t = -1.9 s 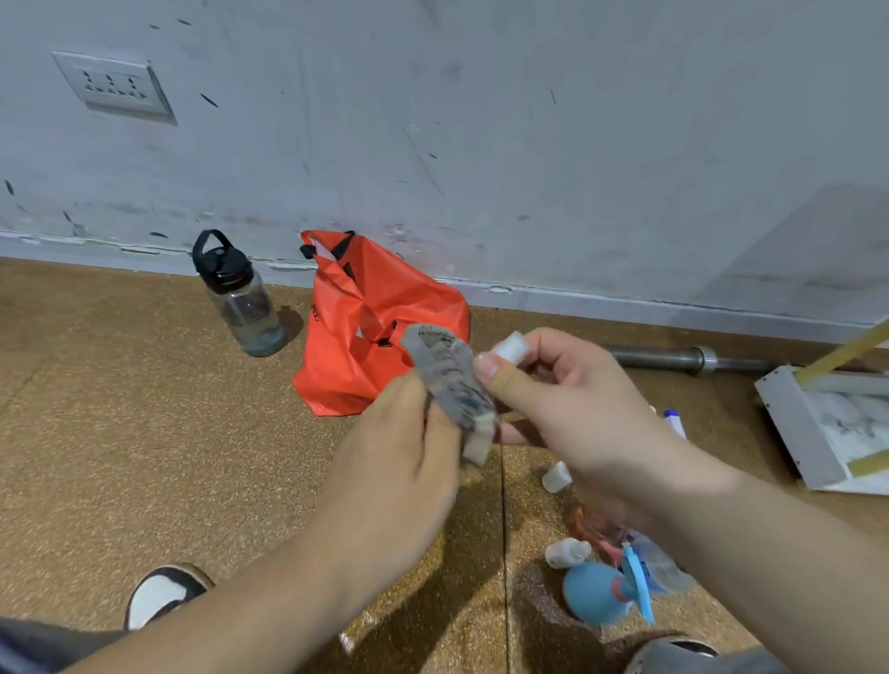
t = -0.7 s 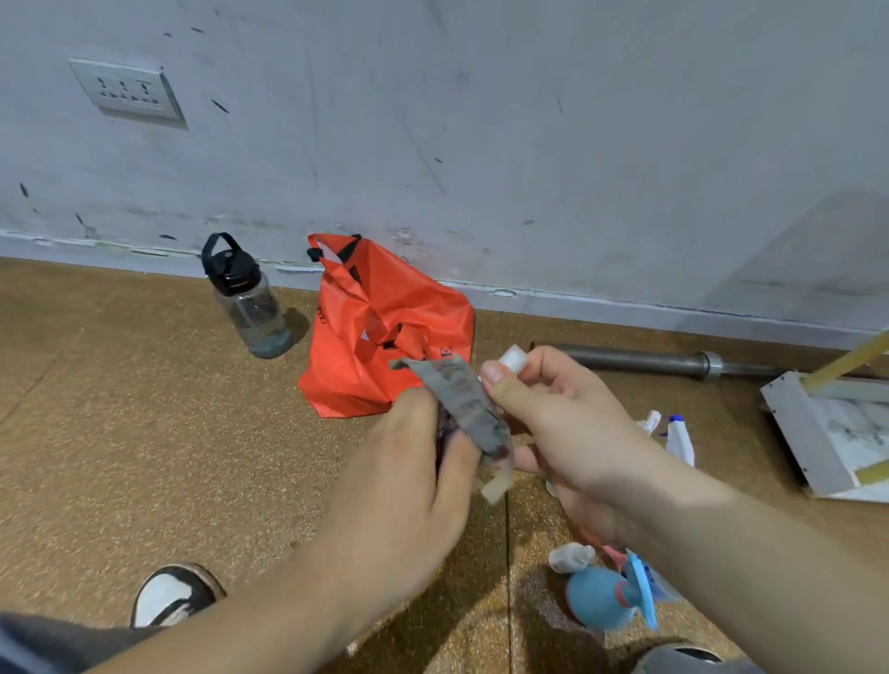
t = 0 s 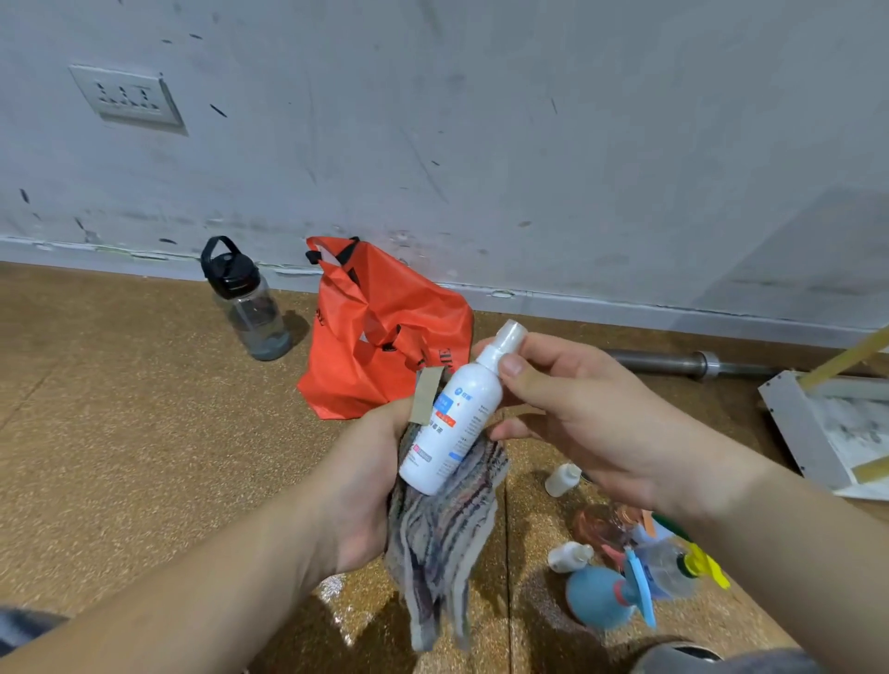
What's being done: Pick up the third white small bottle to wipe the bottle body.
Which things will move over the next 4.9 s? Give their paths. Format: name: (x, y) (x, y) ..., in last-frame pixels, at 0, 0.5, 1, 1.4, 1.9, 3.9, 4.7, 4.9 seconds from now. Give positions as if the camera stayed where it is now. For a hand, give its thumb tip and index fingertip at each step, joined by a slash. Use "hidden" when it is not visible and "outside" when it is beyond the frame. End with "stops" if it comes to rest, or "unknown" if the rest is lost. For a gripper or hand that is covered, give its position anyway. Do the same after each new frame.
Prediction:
gray striped rag: (444, 528) (472, 426) (483, 507) (449, 534) (459, 492) (438, 495) (474, 398) (442, 374)
small white spray bottle: (457, 414) (516, 357) (476, 443) (461, 421) (482, 393) (465, 407) (495, 352) (471, 407)
left hand: (461, 407)/(492, 425) (495, 416)/(504, 396) (489, 401)/(519, 407) (461, 376)/(509, 403) (454, 400)/(475, 405) (423, 419)/(448, 417) (498, 406)/(496, 334) (440, 371)/(473, 386)
right hand: (498, 366)/(473, 365) (490, 350)/(517, 375) (487, 356)/(501, 383) (489, 370)/(468, 368) (490, 362)/(491, 363) (492, 358)/(499, 373) (482, 367)/(467, 379) (495, 362)/(478, 361)

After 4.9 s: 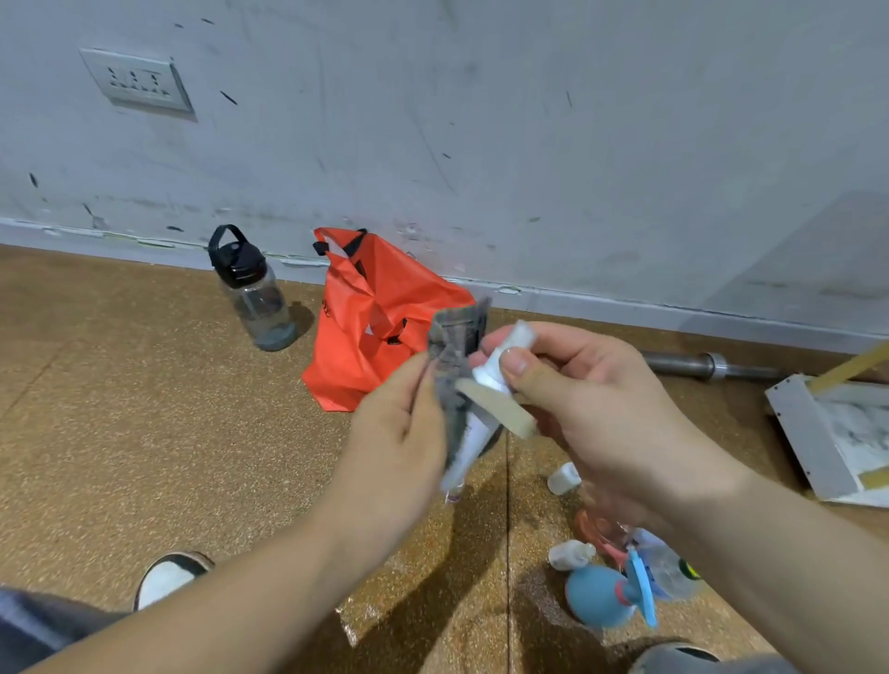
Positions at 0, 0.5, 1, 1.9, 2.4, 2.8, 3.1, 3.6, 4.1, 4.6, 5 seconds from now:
gray striped rag: (454, 368) (519, 396) (444, 474) (507, 385) (450, 521) (457, 518) (495, 415) (447, 429) (484, 420) (438, 432) (440, 436)
small white spray bottle: (483, 403) (537, 328) (495, 386) (550, 344) (488, 437) (495, 434) (531, 388) (476, 440) (524, 481) (484, 462) (505, 448)
left hand: (452, 365)/(485, 382) (491, 361)/(518, 341) (458, 392)/(484, 427) (510, 420)/(530, 361) (485, 425)/(509, 417) (512, 465)/(510, 411) (514, 422)/(536, 404) (451, 386)/(472, 412) (508, 383)/(526, 365) (434, 324)/(444, 399) (440, 345)/(469, 399)
right hand: (508, 358)/(491, 357) (517, 353)/(493, 344) (528, 333)/(508, 325) (508, 348)/(534, 375) (508, 362)/(500, 363) (514, 348)/(502, 374) (496, 358)/(529, 394) (496, 394)/(498, 403) (500, 410)/(503, 404) (473, 404)/(456, 430) (515, 404)/(502, 414)

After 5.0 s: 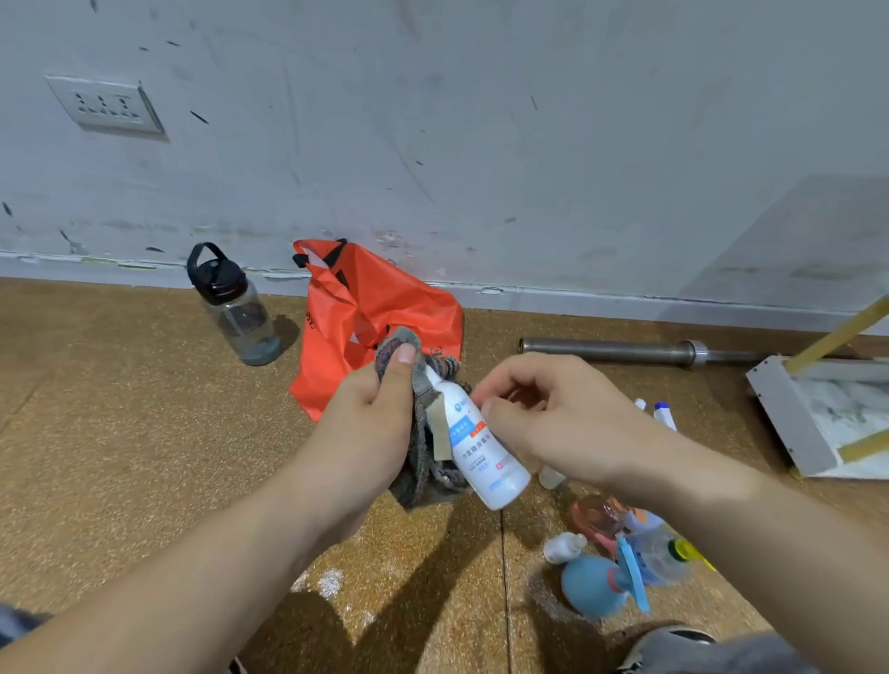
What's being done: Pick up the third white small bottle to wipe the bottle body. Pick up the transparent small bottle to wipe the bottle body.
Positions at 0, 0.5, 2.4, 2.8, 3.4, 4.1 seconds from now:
gray striped rag: (417, 438) (496, 491) (428, 504) (395, 527) (381, 510) (358, 423)
small white spray bottle: (479, 445) (561, 520) (559, 495) (551, 505) stops
small transparent spray bottle with purple label: hidden hidden (451, 484) (451, 484) (448, 481) (469, 369)
left hand: (413, 349)/(445, 400) (522, 410)/(527, 429) (423, 456)/(424, 478) (408, 475)/(398, 482) (395, 491)/(379, 479) (345, 385)/(369, 373)
right hand: (487, 401)/(475, 412) (527, 499)/(537, 478) (525, 493)/(538, 501) unknown

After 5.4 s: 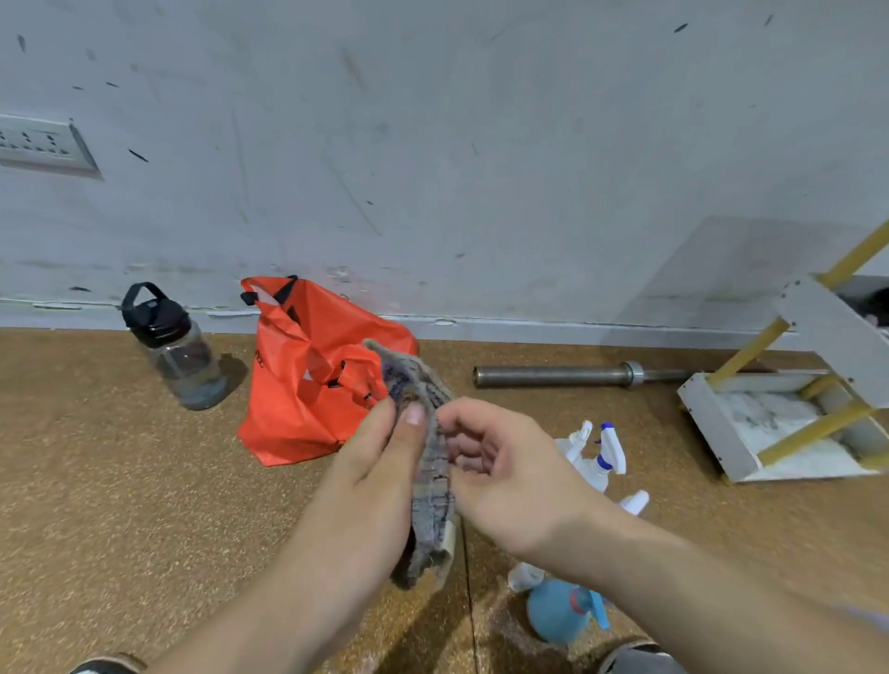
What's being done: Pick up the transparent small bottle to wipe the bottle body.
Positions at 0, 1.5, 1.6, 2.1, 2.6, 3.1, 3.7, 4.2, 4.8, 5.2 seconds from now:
gray striped rag: (426, 466) (421, 450) (417, 409) (399, 486) (393, 405) (441, 390) (431, 417) (368, 415) (386, 501) (429, 455)
small transparent spray bottle with purple label: hidden (453, 455) (456, 479) (438, 476) (433, 439) (448, 492) (423, 479) (408, 490) (418, 499) (387, 413)
left hand: (413, 410)/(456, 414) (426, 421)/(459, 430) (433, 423)/(455, 447) (390, 428)/(419, 442) (412, 397)/(437, 400) (427, 372)/(432, 375) (401, 387)/(433, 421) (339, 386)/(391, 425) (355, 385)/(398, 454) (399, 404)/(422, 441)
right hand: (430, 464)/(418, 455) (433, 461)/(461, 444) (446, 487)/(462, 446) (421, 464)/(421, 419) (417, 475)/(451, 433) (428, 455)/(434, 421) (407, 474)/(407, 424) (384, 488)/(399, 456) (396, 488)/(410, 470) (420, 477)/(441, 449)

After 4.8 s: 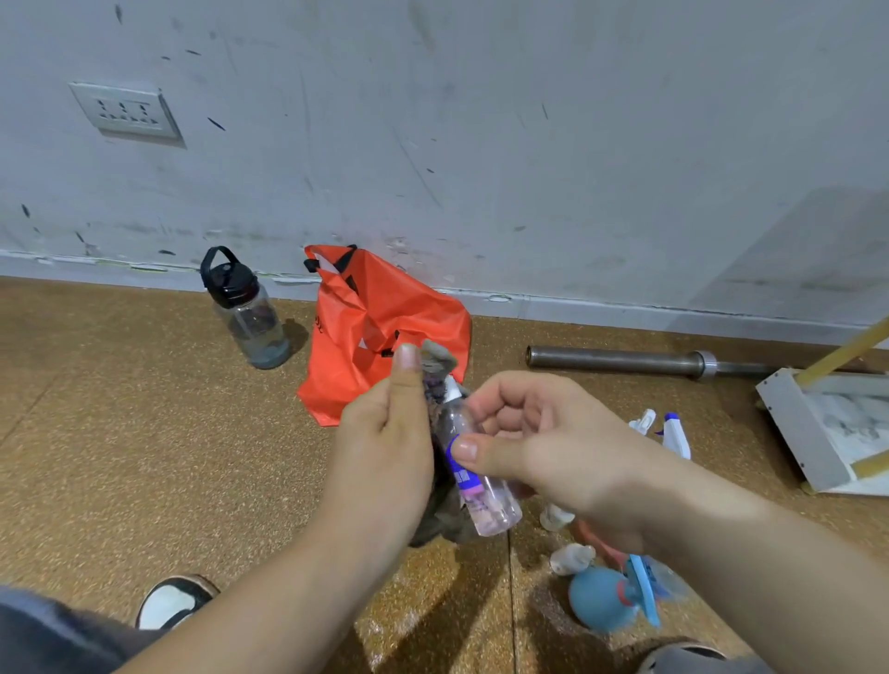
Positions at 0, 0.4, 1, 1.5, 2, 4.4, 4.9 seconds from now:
gray striped rag: (438, 466) (484, 424) (437, 355) (516, 536) (473, 523) (461, 548) (460, 514)
small transparent spray bottle with purple label: (472, 466) (445, 375) (463, 462) (461, 394) (465, 409) (472, 389) (464, 453)
left hand: (413, 347)/(451, 421) (456, 369)/(477, 410) (430, 348)/(481, 370) (441, 395)/(471, 401) (438, 397)/(470, 409) (396, 409)/(451, 422) (454, 407)/(500, 429)
right hand: (448, 454)/(462, 437) (473, 445)/(497, 419) (440, 450)/(458, 425) (442, 427)/(472, 389) (489, 375)/(494, 376) (519, 348)/(504, 355) (460, 411)/(482, 420)

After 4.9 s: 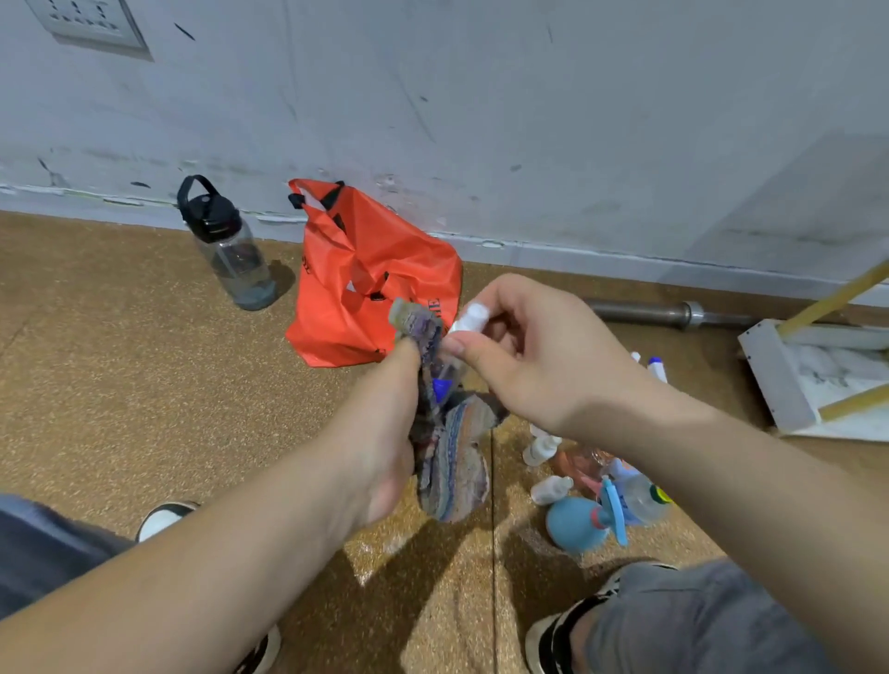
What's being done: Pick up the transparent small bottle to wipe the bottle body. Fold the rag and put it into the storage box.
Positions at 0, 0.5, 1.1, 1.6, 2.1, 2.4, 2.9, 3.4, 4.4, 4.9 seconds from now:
gray striped rag: (447, 438) (419, 484) (419, 516) (447, 491) (438, 456) (466, 510) (479, 454) (406, 393) (450, 419) (468, 422)
small transparent spray bottle with purple label: (453, 361) (504, 387) (524, 572) (527, 557) (531, 540) stops
left hand: (444, 336)/(489, 359) (421, 393)/(431, 419) (447, 477)/(438, 454) (460, 441)/(449, 446) (451, 406)/(462, 389) (481, 465)/(404, 401) (365, 408)/(389, 356) (390, 356)/(412, 276) (357, 403)/(374, 397) (357, 346)/(355, 361)
right hand: (450, 335)/(472, 343) (526, 354)/(549, 367) (535, 530)/(538, 513) (531, 522)/(530, 505) (487, 345)/(448, 375) (477, 402)/(439, 422) (547, 423)/(546, 368) (467, 400)/(430, 452) (547, 391)/(543, 398) (577, 341)/(564, 379)

